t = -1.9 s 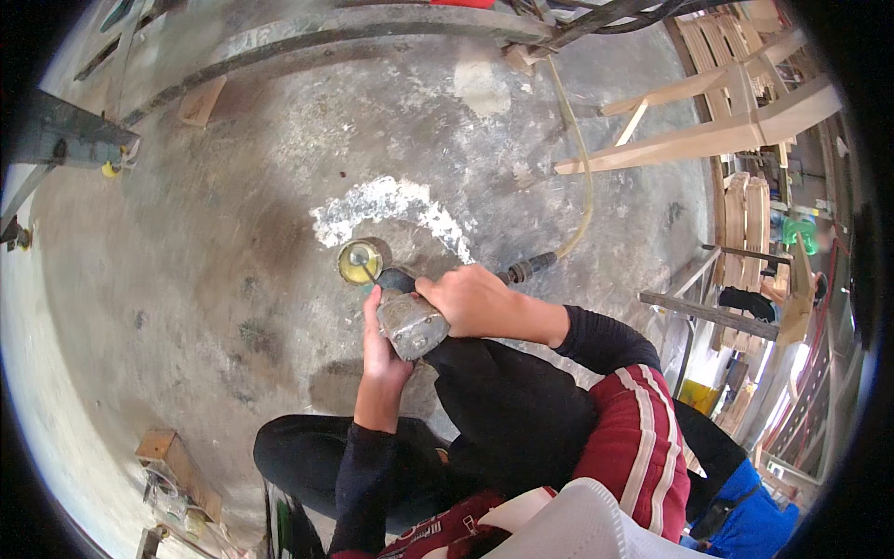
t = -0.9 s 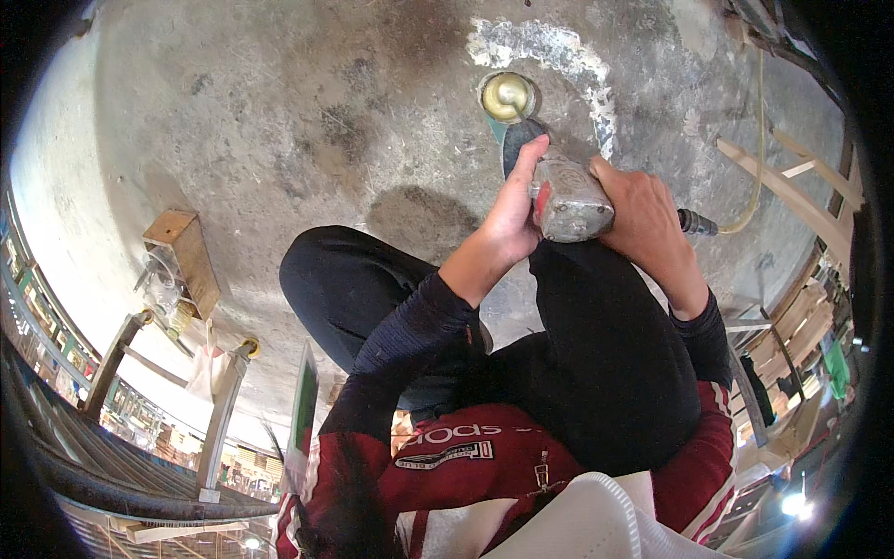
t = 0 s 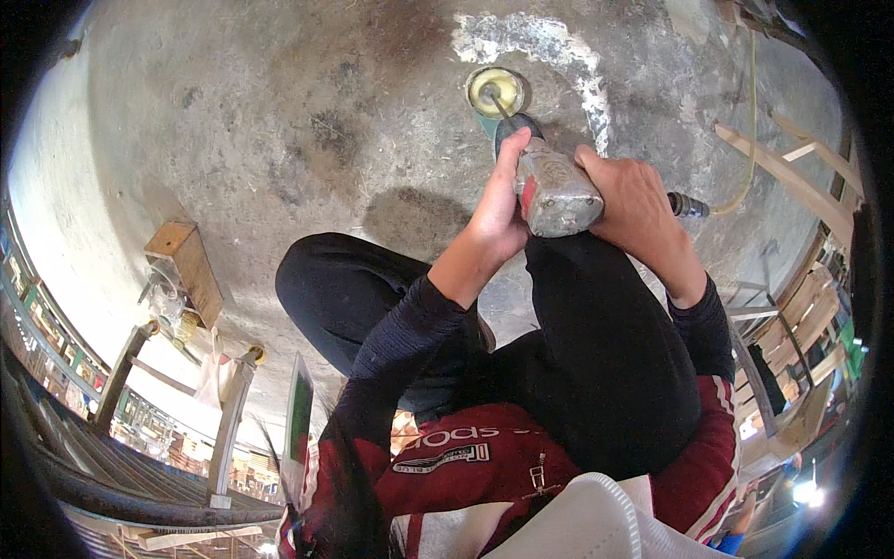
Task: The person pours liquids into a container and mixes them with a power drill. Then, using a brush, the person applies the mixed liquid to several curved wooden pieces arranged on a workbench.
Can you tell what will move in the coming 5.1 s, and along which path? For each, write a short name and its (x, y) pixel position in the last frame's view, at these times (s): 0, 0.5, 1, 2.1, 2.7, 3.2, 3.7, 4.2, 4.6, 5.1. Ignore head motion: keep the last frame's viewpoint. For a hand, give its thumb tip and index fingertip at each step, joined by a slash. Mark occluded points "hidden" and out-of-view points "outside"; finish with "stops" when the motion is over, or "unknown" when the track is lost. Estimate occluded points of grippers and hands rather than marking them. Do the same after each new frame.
gray pneumatic drill: (557, 193) (556, 189) (560, 193) (516, 185) (522, 192) (544, 197) (560, 197) (558, 194) (556, 194) (563, 198)
metal mixing rod bit: (501, 109) (500, 106) (501, 108) (516, 111) (521, 116) (502, 112) (511, 106) (498, 108) (499, 107) (509, 106)
left hand: (519, 128)/(555, 147) (515, 124)/(551, 143) (520, 129)/(552, 147) (497, 121)/(526, 137) (504, 130)/(536, 140) (509, 128)/(542, 145) (526, 127)/(557, 150) (520, 123)/(555, 146) (519, 124)/(553, 146) (527, 127)/(559, 149)
right hand: (584, 201)/(585, 165) (579, 197)/(584, 164) (584, 199)/(586, 167) (555, 189)/(562, 171) (563, 200)/(566, 176) (571, 199)/(572, 172) (586, 201)/(589, 173) (577, 200)/(582, 168) (585, 199)/(587, 170) (594, 200)/(593, 170)

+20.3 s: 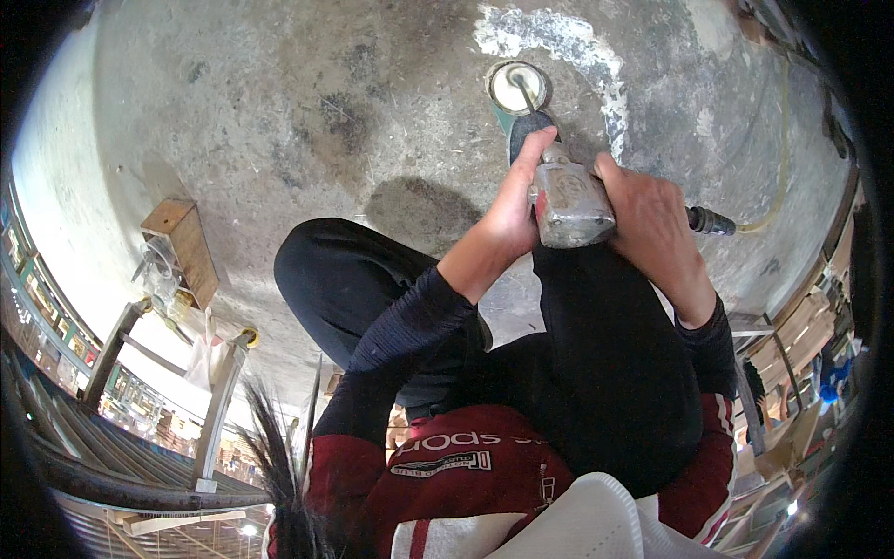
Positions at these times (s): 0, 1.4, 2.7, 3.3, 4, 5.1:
gray pneumatic drill: (573, 203) (570, 206) (583, 222) (619, 239) (642, 95) (617, 66)
metal mixing rod bit: (528, 101) (533, 113) (540, 126) (542, 117) outside outside
left hand: (548, 128)/(578, 153) (543, 106)/(556, 116) (537, 111)/(545, 115) (537, 107)/(550, 113) outside outside
right hand: (610, 201)/(605, 174) (609, 203)/(604, 175) (618, 212)/(617, 192) (625, 238)/(629, 192) (633, 114)/(651, 68) (639, 90)/(636, 57)

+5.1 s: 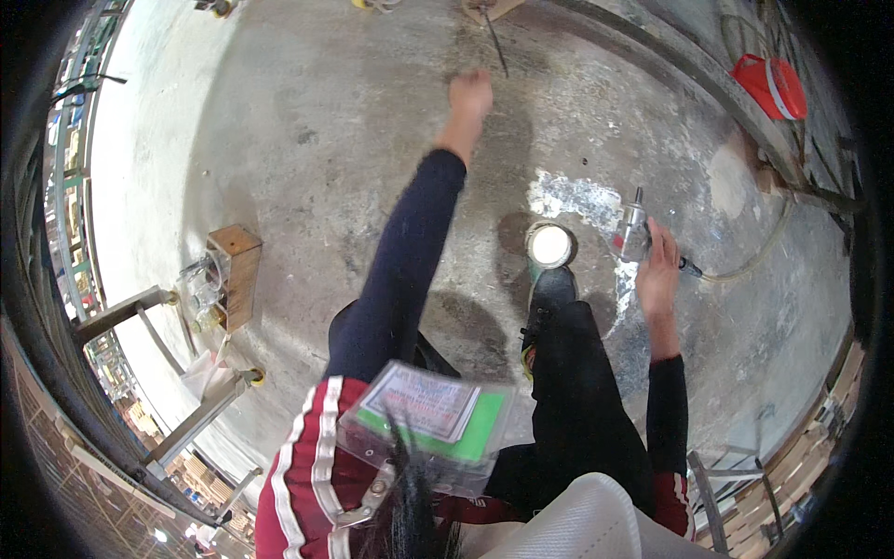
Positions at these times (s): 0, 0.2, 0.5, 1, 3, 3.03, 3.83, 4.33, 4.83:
gray pneumatic drill: (634, 235) (616, 242) (616, 242) (616, 242) (616, 242) (616, 242) (616, 242) (616, 242) hidden
mixing cup with green handle: (549, 246) (549, 246) (542, 217) (377, 226) hidden hidden (90, 491) (59, 451) hidden
left hand: (493, 77)/(497, 85) (500, 219)/(513, 223) (542, 241)/(532, 237) (443, 232)/(454, 217) (83, 466)/(83, 454) (82, 463)/(81, 451) (119, 493)/(118, 486) (89, 447)/(89, 433) (79, 402)/(73, 392)
right hand: (652, 256)/(654, 226) (601, 269)/(598, 253) (582, 243)/(576, 232) (635, 268)/(640, 250) (182, 505)/(207, 500) (189, 521)/(214, 517) (50, 394)/(53, 389) (79, 447)/(83, 440) (59, 424)/(59, 405)

